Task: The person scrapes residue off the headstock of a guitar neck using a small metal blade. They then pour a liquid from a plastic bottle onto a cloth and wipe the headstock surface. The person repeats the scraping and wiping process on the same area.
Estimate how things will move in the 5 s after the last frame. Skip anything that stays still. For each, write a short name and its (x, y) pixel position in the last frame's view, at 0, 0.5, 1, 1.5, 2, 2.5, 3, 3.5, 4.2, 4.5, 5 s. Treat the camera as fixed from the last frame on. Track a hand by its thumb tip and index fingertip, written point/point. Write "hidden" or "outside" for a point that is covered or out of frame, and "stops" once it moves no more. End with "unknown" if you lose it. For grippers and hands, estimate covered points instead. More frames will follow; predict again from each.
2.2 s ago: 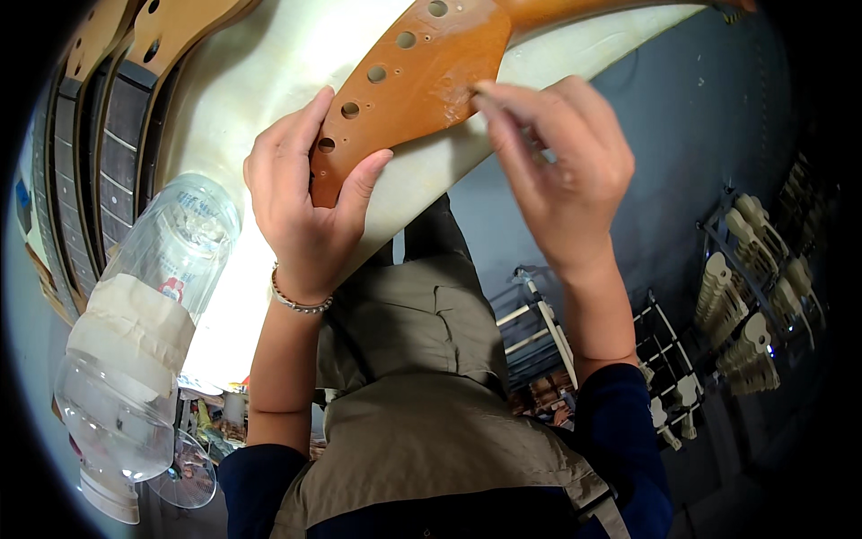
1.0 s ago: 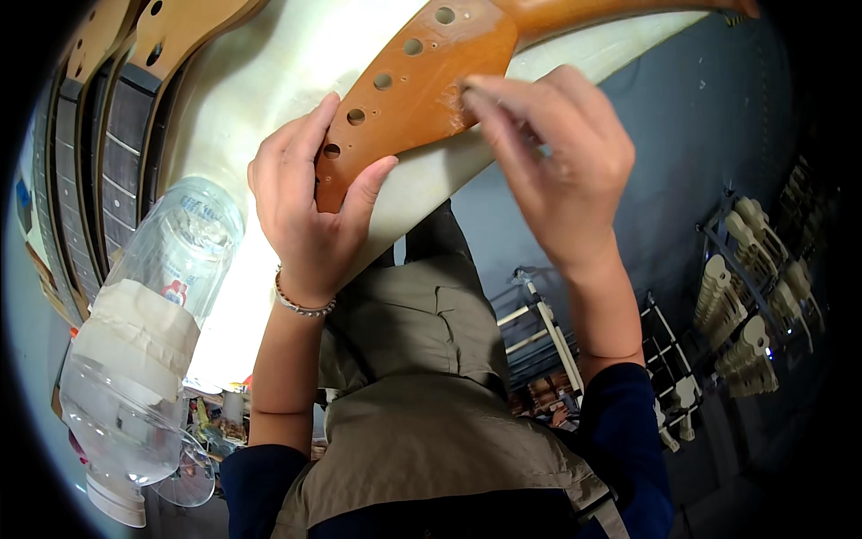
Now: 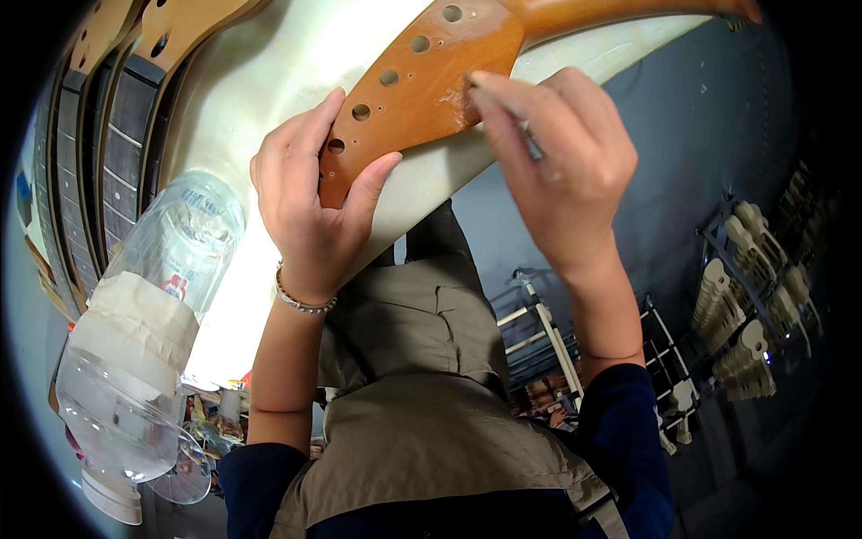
orange-brown varnished guitar neck: (490, 38) (485, 38) (488, 39) (420, 72) (404, 93) (409, 87) (414, 80) (413, 81) (412, 80) (467, 30) (471, 24)
small metal blade with yellow handle: (523, 131) (518, 135) (458, 107) (442, 93) (427, 90) (443, 90) (454, 91) (457, 95) (457, 100) (576, 112) (593, 149)
left hand: (397, 156)/(341, 91) (395, 156)/(338, 92) (396, 156)/(339, 90) (386, 146)/(324, 95) (386, 147)/(325, 98) (376, 145)/(317, 94) (386, 145)/(325, 96) (383, 144)/(324, 99) (372, 144)/(315, 96) (400, 128)/(369, 66) (406, 133)/(447, 109)
right hand: (484, 119)/(485, 99) (483, 118)/(482, 97) (479, 124)/(478, 107) (471, 73)/(464, 56) (463, 77)/(455, 62) (465, 71)/(463, 57) (475, 69)/(472, 59) (478, 65)/(473, 58) (499, 76)/(486, 74) (563, 126)/(568, 112) (586, 119)/(576, 112)

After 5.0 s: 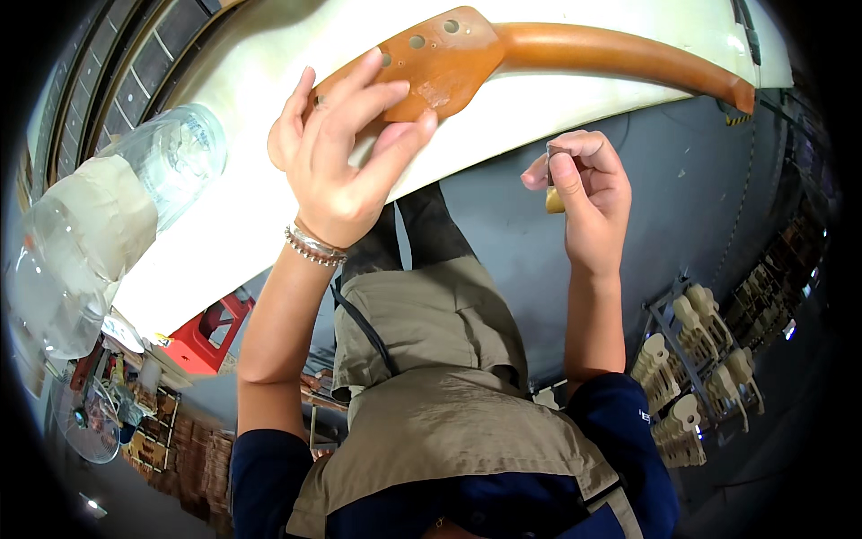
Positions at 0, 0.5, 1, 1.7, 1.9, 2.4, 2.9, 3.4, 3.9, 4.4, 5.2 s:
orange-brown varnished guitar neck: (482, 50) (482, 50) (482, 50) (493, 49) (491, 51) (486, 63) (479, 55) (461, 59) (460, 59) (485, 68) (501, 50)
small metal blade with yellow handle: (552, 182) outside outside stops
small white cloth: hidden outside (606, 5) (458, 96) (563, 67) (473, 102) (507, 74) (481, 75) (481, 79) (448, 124) (542, 121)
left hand: (393, 129)/(435, 115) (403, 123)/(442, 112) (404, 170)/(358, 157) (366, 131)/(347, 71) (370, 130)/(351, 72) (379, 144)/(366, 72) (382, 142)/(370, 70) (385, 135)/(368, 66) (383, 134)/(367, 69) (380, 138)/(364, 72) (389, 138)/(359, 74)
right hand: (552, 152)/(545, 147) outside (548, 8)/(561, 3) (426, 110)/(443, 106) (531, 76)/(540, 78) (429, 112)/(456, 108) (471, 87)/(482, 98) (445, 91)/(461, 93) (446, 87)/(463, 94) (463, 115)/(477, 117) (528, 130)/(541, 114)

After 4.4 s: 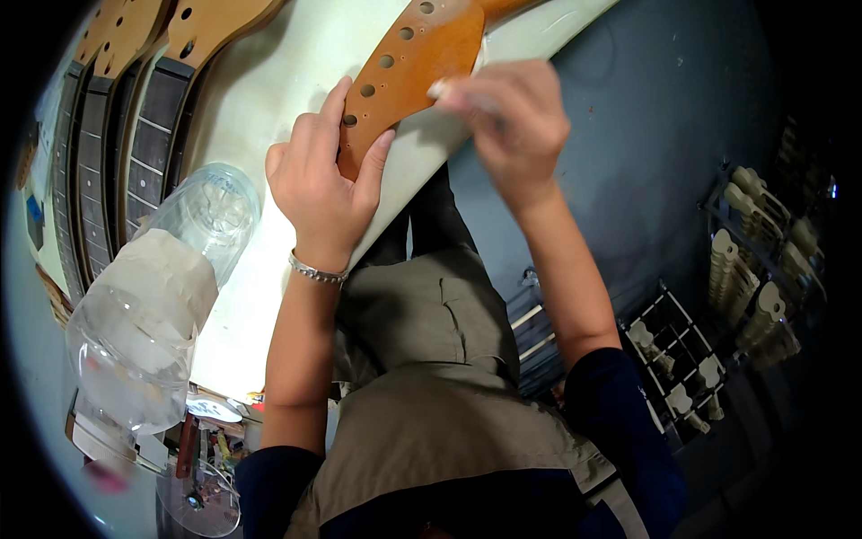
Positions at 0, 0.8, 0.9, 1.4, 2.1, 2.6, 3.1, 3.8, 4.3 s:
orange-brown varnished guitar neck: (453, 27) (460, 10) (463, 8) (434, 46) (416, 55) (392, 71) (401, 61) (383, 68) (400, 53)
small white cloth: (444, 89) (526, 53) (505, 31) (463, 54) (456, 62) (438, 82) (447, 62) (442, 84) (457, 72)
left hand: (390, 129)/(348, 78) (398, 125)/(344, 81) (395, 122)/(344, 90) (309, 111)/(337, 130) (307, 106)/(334, 123) (308, 107)/(335, 125) (305, 104)/(333, 121) (301, 106)/(329, 119) (298, 103)/(325, 118)
right hand: (455, 77)/(468, 73) (519, 67)/(523, 47) (507, 56)/(506, 38) (469, 53)/(463, 44) (460, 54)/(450, 47) (444, 71)/(429, 68) (450, 51)/(444, 51) (457, 77)/(441, 71) (472, 68)/(457, 62)

